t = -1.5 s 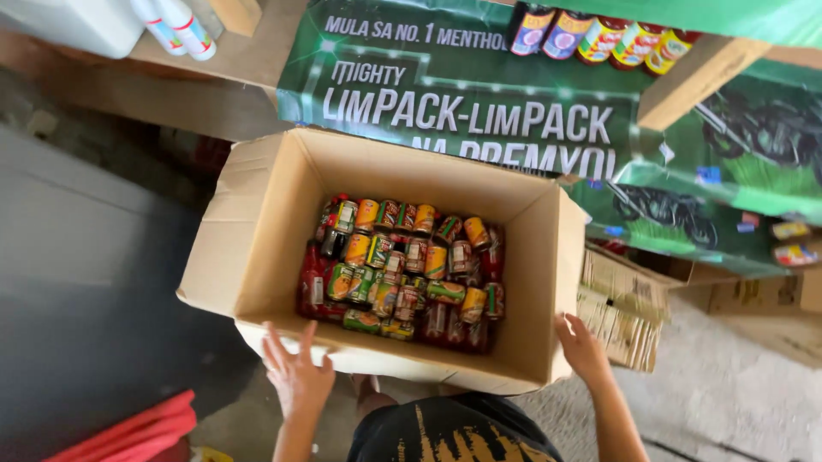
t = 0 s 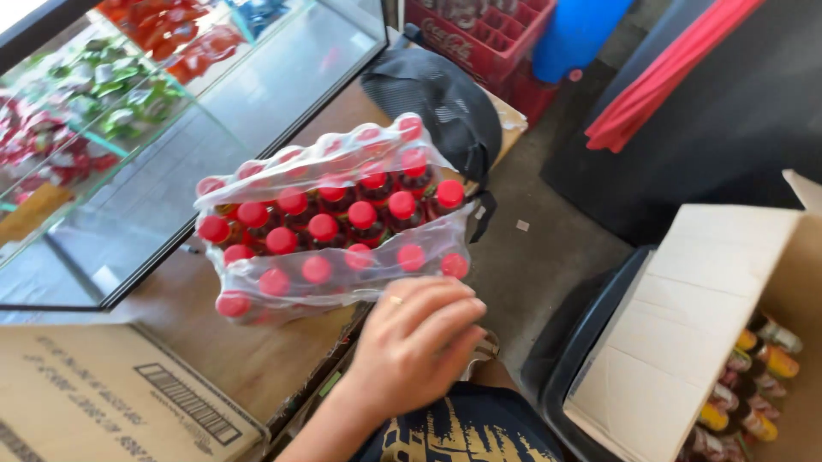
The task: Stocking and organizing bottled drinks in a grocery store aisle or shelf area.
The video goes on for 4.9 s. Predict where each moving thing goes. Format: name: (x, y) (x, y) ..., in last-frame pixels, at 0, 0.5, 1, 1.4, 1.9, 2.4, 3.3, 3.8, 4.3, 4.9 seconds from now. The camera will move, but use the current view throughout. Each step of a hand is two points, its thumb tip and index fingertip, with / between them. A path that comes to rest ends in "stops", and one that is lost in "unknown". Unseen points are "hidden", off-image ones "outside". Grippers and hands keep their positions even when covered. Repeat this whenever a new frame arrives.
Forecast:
shrink-wrapped pack of red-capped bottles: (331, 225) (331, 225) (316, 220) (314, 221) (289, 216) (306, 175) hidden hidden (320, 173) (246, 204)
red-capped C2 tea bottle: (446, 201) (446, 201) (435, 195) (438, 196) (525, 227) (663, 355) (680, 400) (612, 339) (558, 355) hidden
left hand: (480, 334)/(481, 308) (390, 279)/(376, 237) (422, 267)/(414, 243) (428, 259)/(419, 240) (438, 257)/(428, 239) (425, 226)/(409, 213) unknown

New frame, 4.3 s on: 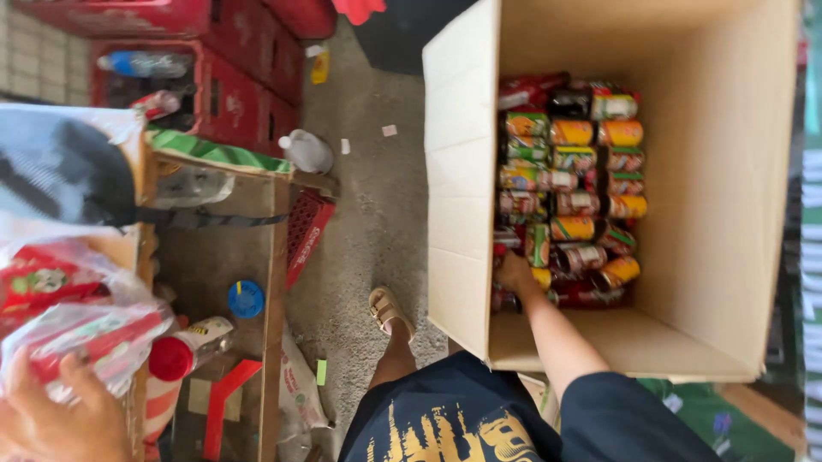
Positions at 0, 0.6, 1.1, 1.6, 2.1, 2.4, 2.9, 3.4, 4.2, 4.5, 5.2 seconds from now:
shrink-wrapped pack of red-capped bottles: (74, 321) (18, 409) (60, 419) (133, 398) (143, 398) (132, 390) (119, 391) (129, 384) (130, 374) (83, 302) (83, 302)
red-capped C2 tea bottle: (119, 414) (119, 414) (119, 414) (96, 441) (70, 424) (34, 389) outside outside outside outside outside
left hand: (67, 366)/(23, 364) (81, 401)/outside (99, 461)/outside outside (43, 453)/outside (10, 412)/outside (0, 430)/outside outside outside outside outside/(228, 453)
right hand: (489, 269)/(504, 258) (575, 232)/(579, 224) (226, 400)/(208, 330) (175, 415)/(128, 335) (164, 390)/(94, 339) (118, 358)/(54, 326) (84, 398)/outside (123, 351)/(96, 329) (97, 387)/(74, 359) (15, 459)/outside outside/(314, 417)

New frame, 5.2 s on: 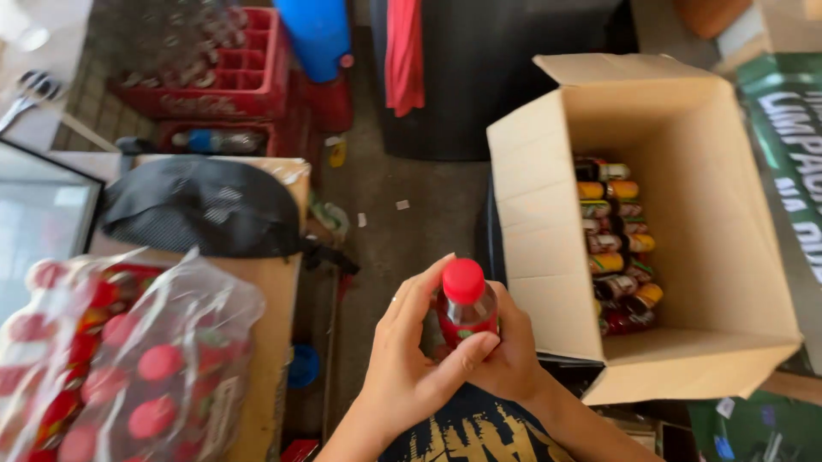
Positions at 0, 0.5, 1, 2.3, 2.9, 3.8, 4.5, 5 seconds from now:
shrink-wrapped pack of red-capped bottles: (122, 359) (122, 359) (122, 359) (122, 359) (122, 359) (122, 359) (120, 370) (107, 372)
red-capped C2 tea bottle: (466, 308) (559, 225) (557, 208) (497, 249) (546, 193) stops
left hand: (488, 333)/(455, 258) (570, 257)/(547, 233) (565, 224)/(547, 217) (504, 248)/(494, 257) (576, 223)/(570, 220) (246, 305)/(222, 300) (172, 343)/(155, 321) (207, 354)/(189, 365)
right hand: (441, 354)/(457, 300) (529, 268)/(551, 227) (578, 256)/(583, 245) (591, 255)/(595, 256) (590, 268)/(592, 273) (511, 227)/(510, 226) (150, 284)/(118, 276) (175, 328)/(146, 289)

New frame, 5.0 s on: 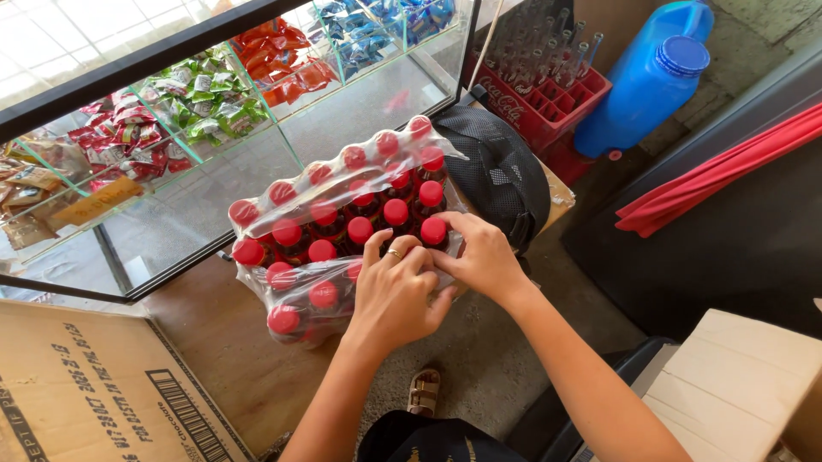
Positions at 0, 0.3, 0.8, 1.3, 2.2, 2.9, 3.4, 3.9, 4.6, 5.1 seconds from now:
shrink-wrapped pack of red-capped bottles: (344, 231) (344, 228) (337, 227) (368, 210) stops
red-capped C2 tea bottle: (434, 235) (432, 235) (463, 215) (530, 254) (586, 345) (715, 392) outside outside outside outside
red-capped C2 tea bottle: (430, 199) (430, 199) (430, 199) (430, 199) (428, 197) (573, 212) (691, 415) outside outside (711, 460)
left hand: (448, 292)/(429, 287) (450, 283)/(434, 284) (453, 259)/(426, 199) (493, 289)/(489, 220) (432, 207)/(432, 184) (567, 170)/(582, 152) (718, 360)/(716, 378) (698, 428)/(695, 445) (685, 434)/(666, 420) (725, 443)/(710, 424)
right hand: (430, 253)/(438, 215) (427, 248)/(434, 221) (461, 225)/(478, 193) (495, 290)/(521, 236) (561, 359)/(581, 325) (664, 395)/(687, 366) (757, 461)/(776, 445) (732, 460)/outside outside outside/(702, 438)

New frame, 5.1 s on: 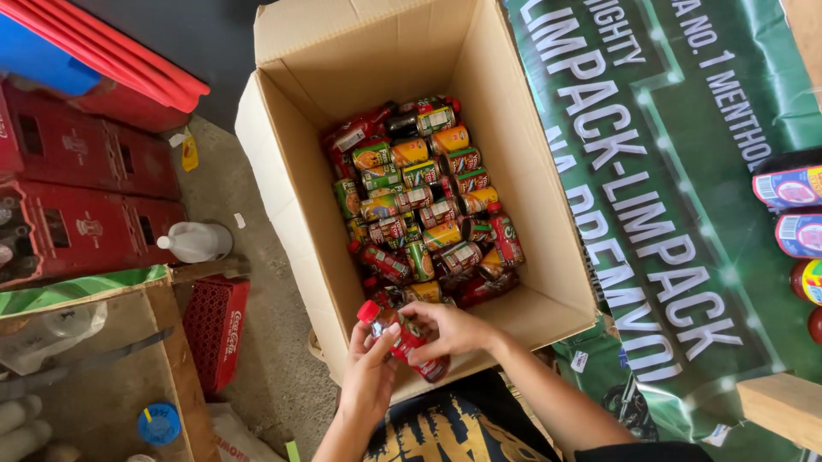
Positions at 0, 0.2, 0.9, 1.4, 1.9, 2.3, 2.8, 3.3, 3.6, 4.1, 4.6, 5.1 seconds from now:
red-capped C2 tea bottle: (405, 341) (421, 312) (471, 235) (477, 243) hidden hidden hidden hidden hidden hidden hidden hidden
left hand: (391, 330)/(383, 313) (392, 322)/(389, 304) (341, 358)/(352, 349) (331, 374)/(343, 364) (228, 436)/(238, 417) outside outside outside outside outside outside outside
right hand: (411, 352)/(396, 321) (424, 333)/(415, 293) (461, 252)/(483, 234) (470, 243)/(484, 226) (440, 298)/(444, 285) (389, 317)/(392, 308) (262, 394)/(258, 384) outside outside outside outside outside

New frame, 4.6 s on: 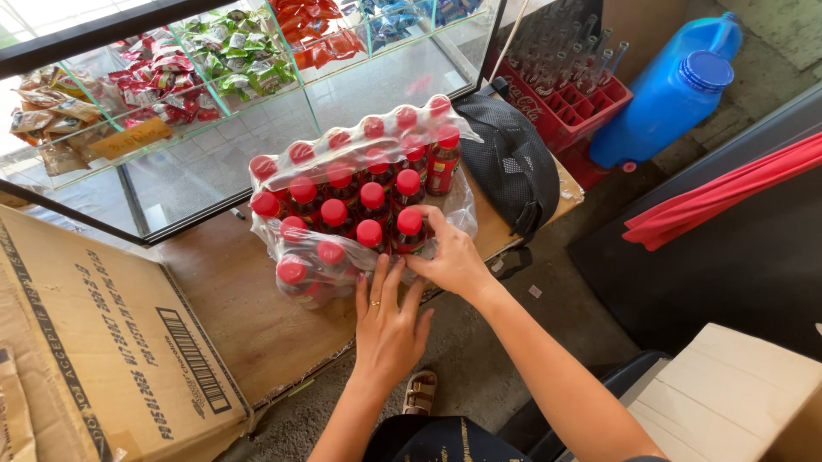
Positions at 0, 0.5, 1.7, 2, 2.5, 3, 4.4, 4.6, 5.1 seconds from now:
red-capped C2 tea bottle: (410, 230) (429, 232) (379, 312) (384, 314) (407, 322) (504, 349) outside (661, 451) (634, 434)
red-capped C2 tea bottle: (407, 189) (407, 189) (399, 192) (400, 191) (438, 181) (614, 266) outside outside outside
left hand: (427, 311)/(421, 279) (430, 303)/(414, 269) (408, 317)/(383, 294) (411, 321)/(386, 298) (433, 332)/(409, 306) (528, 368)/(508, 335) outside/(663, 455) outside/(653, 451) outside/(626, 437)
right hand: (406, 258)/(412, 211) (408, 253)/(439, 213) (394, 213)/(413, 171) (392, 211)/(411, 175) (417, 201)/(445, 171) (594, 274)/(628, 244) outside outside outside

